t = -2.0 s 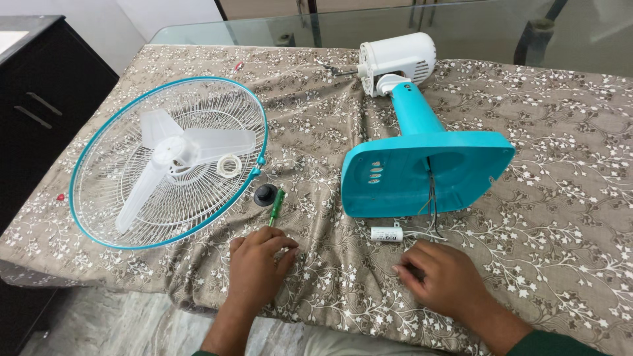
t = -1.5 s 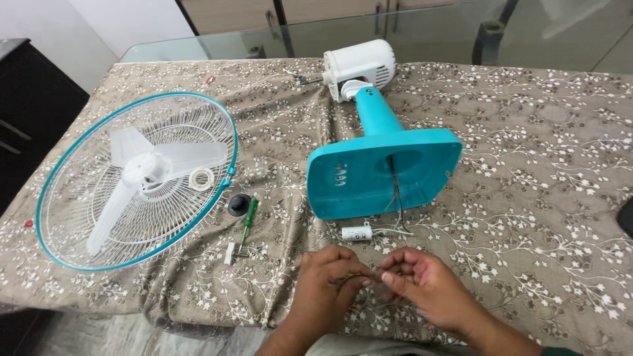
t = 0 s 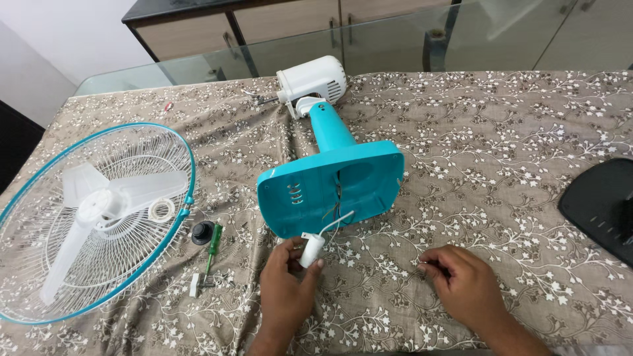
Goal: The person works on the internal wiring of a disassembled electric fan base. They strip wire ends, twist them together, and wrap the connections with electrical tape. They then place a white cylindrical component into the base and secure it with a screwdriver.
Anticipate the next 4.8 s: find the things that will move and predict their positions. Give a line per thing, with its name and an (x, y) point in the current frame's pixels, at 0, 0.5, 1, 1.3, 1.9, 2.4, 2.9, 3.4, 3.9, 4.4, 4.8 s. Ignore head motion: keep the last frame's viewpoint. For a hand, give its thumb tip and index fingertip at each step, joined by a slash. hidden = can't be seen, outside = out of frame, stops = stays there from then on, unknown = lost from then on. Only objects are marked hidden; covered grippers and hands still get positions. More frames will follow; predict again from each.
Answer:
white cylindrical capacitor: (312, 250) (328, 227) (329, 207) (326, 206) (336, 215) (333, 214) (342, 221) (340, 223) (361, 249) (353, 242) (332, 213)
left hand: (321, 262)/(304, 243) (338, 238)/(323, 227) (335, 216)/(322, 202) (330, 215)/(319, 196) (319, 213)/(331, 216) (317, 214)/(332, 222) (327, 225)/(341, 225) (327, 231)/(346, 229) (356, 256)/(368, 248) (363, 256)/(349, 232) (341, 227)/(316, 190)
right hand: (423, 269)/(427, 260) (424, 267)/(426, 255) (418, 266)/(426, 253) (417, 267)/(425, 255) (417, 266)/(426, 256) (416, 266)/(425, 256) (417, 266)/(427, 257) (410, 253)/(417, 252) (374, 240)/(369, 232) (370, 239)/(363, 224) (375, 250)/(374, 239)

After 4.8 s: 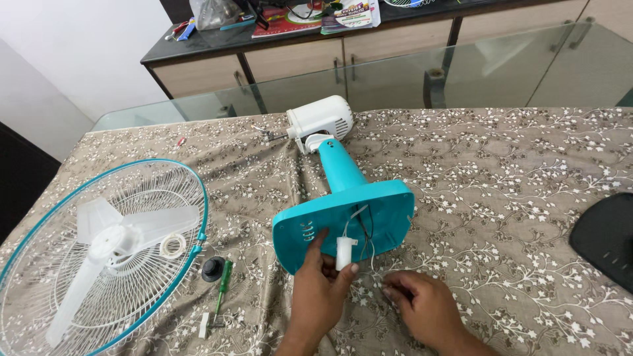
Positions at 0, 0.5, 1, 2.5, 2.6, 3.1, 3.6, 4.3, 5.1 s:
white cylindrical capacitor: (344, 253) (347, 246) (345, 242) (342, 246) (343, 245) (345, 241) (346, 252) (341, 249) (340, 237)
left hand: (354, 268)/(328, 230) (363, 268)/(339, 230) (358, 259)/(336, 222) (333, 251)/(335, 234) (331, 244)/(341, 235) (332, 239)/(344, 233) (357, 262)/(336, 224) (352, 259)/(337, 243) (350, 243)/(337, 225)
right hand: (388, 291)/(387, 279) (386, 296)/(390, 287) (384, 296)/(387, 287) (369, 275)/(380, 263) (371, 275)/(382, 264) (372, 284)/(385, 270) (383, 270)/(387, 266) (367, 281)/(366, 271) (367, 245)/(372, 237)

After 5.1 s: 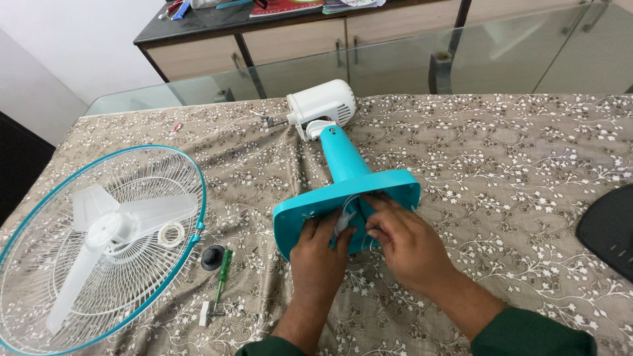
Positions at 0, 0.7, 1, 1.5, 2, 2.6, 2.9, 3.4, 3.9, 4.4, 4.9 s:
left hand: (352, 230)/(339, 211) (349, 224)/(337, 205) (343, 221)/(331, 205) (346, 222)/(335, 203) (346, 222)/(333, 205) (347, 224)/(333, 206) (347, 225)/(336, 209) (348, 223)/(336, 206) (345, 223)/(337, 207) (346, 221)/(336, 209) (348, 226)/(333, 206)
right hand: (370, 232)/(375, 224) (365, 227)/(368, 218) (359, 224)/(361, 217) (356, 219)/(358, 216) (352, 218)/(359, 208) (354, 221)/(356, 211) (358, 221)/(358, 212) (359, 219)/(361, 212) (356, 220)/(360, 213) (354, 218)/(358, 212) (351, 218)/(352, 209)

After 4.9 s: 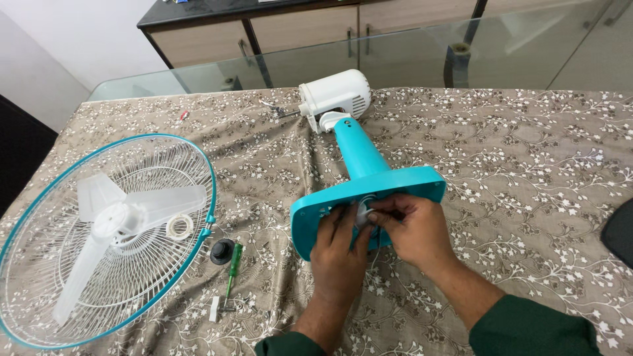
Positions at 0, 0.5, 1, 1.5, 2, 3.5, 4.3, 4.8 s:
green screwdriver: (233, 270) (233, 270) (233, 267) (315, 290) (408, 290) (408, 290) (408, 290) (409, 295)
left hand: (369, 225)/(355, 203) (300, 269)/(291, 258) (231, 285)/(220, 273) (300, 297)/(302, 292) (380, 274)/(376, 266) (370, 216)/(352, 182) (369, 219)/(355, 183) (369, 221)/(357, 186)
right hand: (372, 215)/(372, 206) (371, 217)/(373, 209) (370, 216)/(372, 208) (371, 216)/(374, 210) (369, 217)/(374, 211) (379, 212)/(375, 208) (383, 218)/(379, 208) (424, 312)/(413, 283)

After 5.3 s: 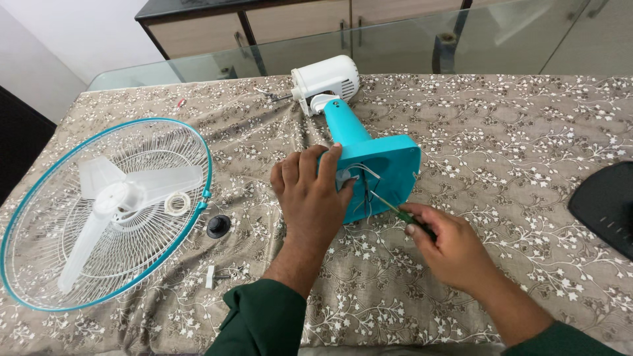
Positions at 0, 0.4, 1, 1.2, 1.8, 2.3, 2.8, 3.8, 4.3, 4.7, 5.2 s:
green screwdriver: (404, 215) (394, 204) (389, 208) (384, 207) (378, 213) (375, 207) (378, 212) (376, 210) (369, 200) (374, 210) (418, 212)
right hand: (412, 231)/(408, 211) (398, 217)/(395, 196) (392, 217)/(394, 197) (381, 215)/(390, 206) (379, 208)/(379, 212) (373, 206)/(376, 211) (376, 199)/(371, 204) (377, 197)/(368, 207) (368, 201)/(373, 212) (372, 194)/(366, 206) (415, 215)/(414, 226)

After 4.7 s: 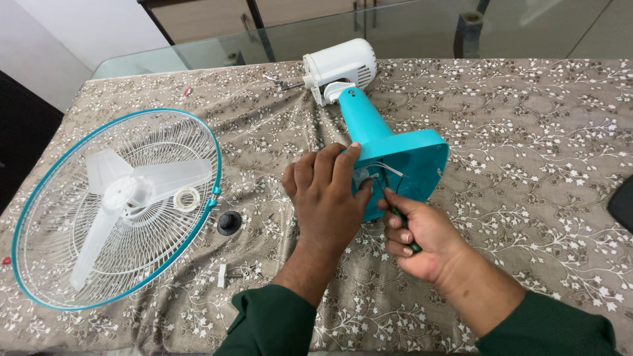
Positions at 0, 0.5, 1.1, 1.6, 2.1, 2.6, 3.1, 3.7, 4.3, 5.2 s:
green screwdriver: (397, 212) (444, 215) (526, 233) (516, 231) (510, 226) (519, 227) (528, 235) stops
black switch block with white buttons: hidden hidden outside outside outside outside outside outside (403, 269) (406, 267)
left hand: (369, 181)/(356, 148) (367, 191)/(356, 147) (401, 268)/(389, 256) (319, 282)/(310, 274) (231, 291)/(215, 278) (282, 272)/(268, 252) (394, 292)/(394, 275) (395, 289)/(392, 276) (403, 293)/(388, 243) (401, 287)/(391, 257)
right hand: (392, 192)/(385, 205) (438, 215)/(436, 227) (502, 241)/(508, 230) (500, 241)/(504, 230) (502, 244)/(509, 235) (503, 240)/(513, 222) (585, 271)/(606, 257) outside (420, 291)/(422, 277) (428, 272)/(419, 256)

